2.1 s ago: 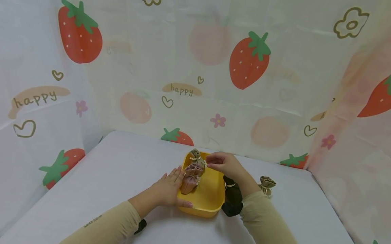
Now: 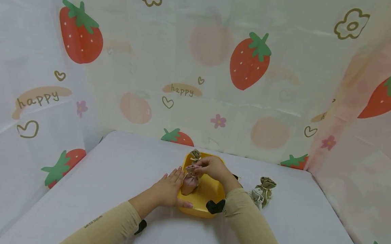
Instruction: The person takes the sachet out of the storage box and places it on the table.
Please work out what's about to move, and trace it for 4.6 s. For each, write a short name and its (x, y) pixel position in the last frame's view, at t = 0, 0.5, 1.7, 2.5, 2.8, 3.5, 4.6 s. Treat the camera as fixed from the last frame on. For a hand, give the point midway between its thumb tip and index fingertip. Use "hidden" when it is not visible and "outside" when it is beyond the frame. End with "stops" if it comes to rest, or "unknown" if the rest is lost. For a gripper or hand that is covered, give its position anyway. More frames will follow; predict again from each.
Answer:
pink drawstring sachet: (191, 180) (194, 181) (205, 171) (242, 174) (255, 176) (282, 194) (278, 213)
right hand: (192, 166) (195, 164) (208, 154) (243, 156) (256, 158) (283, 175) (276, 192)

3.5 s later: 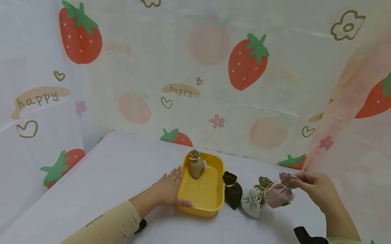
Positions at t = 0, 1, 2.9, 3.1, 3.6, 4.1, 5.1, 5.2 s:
pink drawstring sachet: (279, 192) (276, 212) (278, 207) stops
right hand: (282, 175) (274, 192) (268, 175) (261, 171) (240, 161) (223, 154) (197, 151) (196, 151)

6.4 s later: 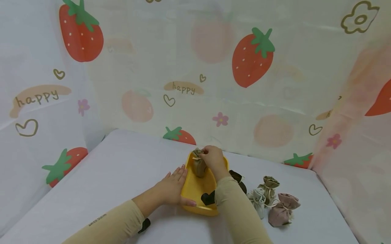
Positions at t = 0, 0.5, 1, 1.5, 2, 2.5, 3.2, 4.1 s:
khaki drawstring sachet: (199, 164) (201, 165) (202, 165) (203, 160) (209, 158) (219, 166) (243, 190) hidden
right hand: (197, 152) (202, 151) (203, 151) (204, 146) (211, 143) (223, 149) (246, 171) unknown

